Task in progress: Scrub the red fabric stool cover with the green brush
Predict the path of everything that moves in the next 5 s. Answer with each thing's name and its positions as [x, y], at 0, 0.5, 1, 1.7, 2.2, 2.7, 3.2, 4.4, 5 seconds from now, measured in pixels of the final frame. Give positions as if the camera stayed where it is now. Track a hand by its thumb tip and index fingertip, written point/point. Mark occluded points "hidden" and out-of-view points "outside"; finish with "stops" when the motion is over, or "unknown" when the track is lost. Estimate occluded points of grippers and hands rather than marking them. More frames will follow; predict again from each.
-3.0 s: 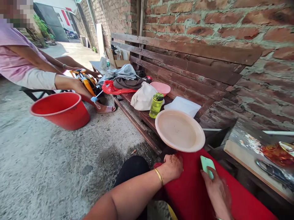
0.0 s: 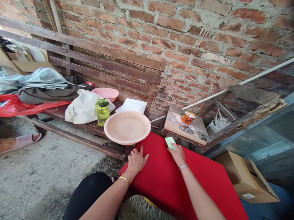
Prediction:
light green scrub brush: [171, 144] [198, 155] [240, 185] [177, 158] [206, 174] [176, 157] [206, 176] [189, 183] [196, 186]
right hand: [169, 148]/[171, 144] [197, 159]/[198, 155] [234, 182]/[236, 185] [173, 162]/[176, 155] [203, 176]/[205, 172] [173, 161]/[174, 155] [202, 179]/[205, 175] [187, 195]/[186, 182] [195, 195]/[194, 185]

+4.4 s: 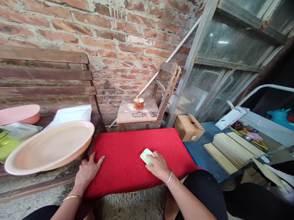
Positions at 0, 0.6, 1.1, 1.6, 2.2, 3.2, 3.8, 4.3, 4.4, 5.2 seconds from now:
light green scrub brush: [148, 156] [153, 155] [176, 149] [153, 155] [152, 153] [148, 150] [187, 147] [167, 156] [174, 155] [179, 158]
right hand: [147, 166]/[146, 157] [153, 162]/[153, 155] [174, 154]/[175, 148] [152, 163]/[152, 155] [149, 160]/[151, 153] [148, 158]/[148, 151] [184, 148]/[188, 146] [167, 162]/[165, 156] [174, 160]/[173, 154] [179, 164]/[177, 158]

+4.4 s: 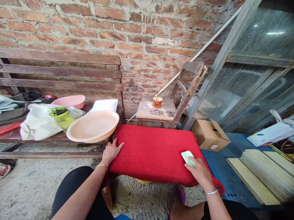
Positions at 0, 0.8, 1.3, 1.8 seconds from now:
light green scrub brush: [188, 158] [193, 162] [181, 157] [202, 160]
right hand: [187, 163]/[187, 157] [193, 169]/[192, 163] [180, 163]/[179, 157] [200, 163]/[203, 160]

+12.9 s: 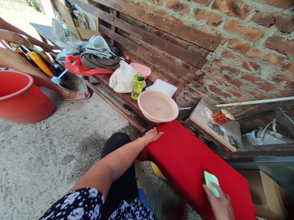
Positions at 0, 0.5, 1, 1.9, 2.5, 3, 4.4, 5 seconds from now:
light green scrub brush: [212, 184] [183, 168] [206, 168] [186, 134] [217, 155] [255, 205] [263, 218] [244, 199]
left hand: [163, 131]/[155, 131] [162, 132]/[155, 131] [161, 129]/[155, 131] [159, 130]/[154, 131] [158, 130]/[153, 131] [158, 130]/[154, 129] [156, 130]/[154, 127] [158, 128]/[153, 127]
right hand: [206, 183]/[208, 182] [181, 174]/[183, 168] [197, 160]/[198, 161] [183, 136]/[184, 134] [215, 158]/[215, 156] [251, 201]/[245, 197] [260, 214]/[256, 213] [240, 201]/[238, 196]

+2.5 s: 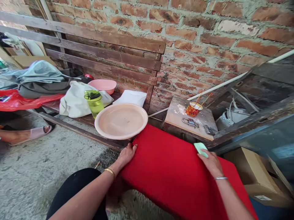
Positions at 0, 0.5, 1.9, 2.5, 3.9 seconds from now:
light green scrub brush: [201, 150] [248, 189] [259, 202] [236, 189] [245, 203]
right hand: [200, 153]/[200, 151] [244, 187]/[238, 183] [254, 198]/[252, 198] [233, 194]/[231, 188] [242, 207]/[240, 201]

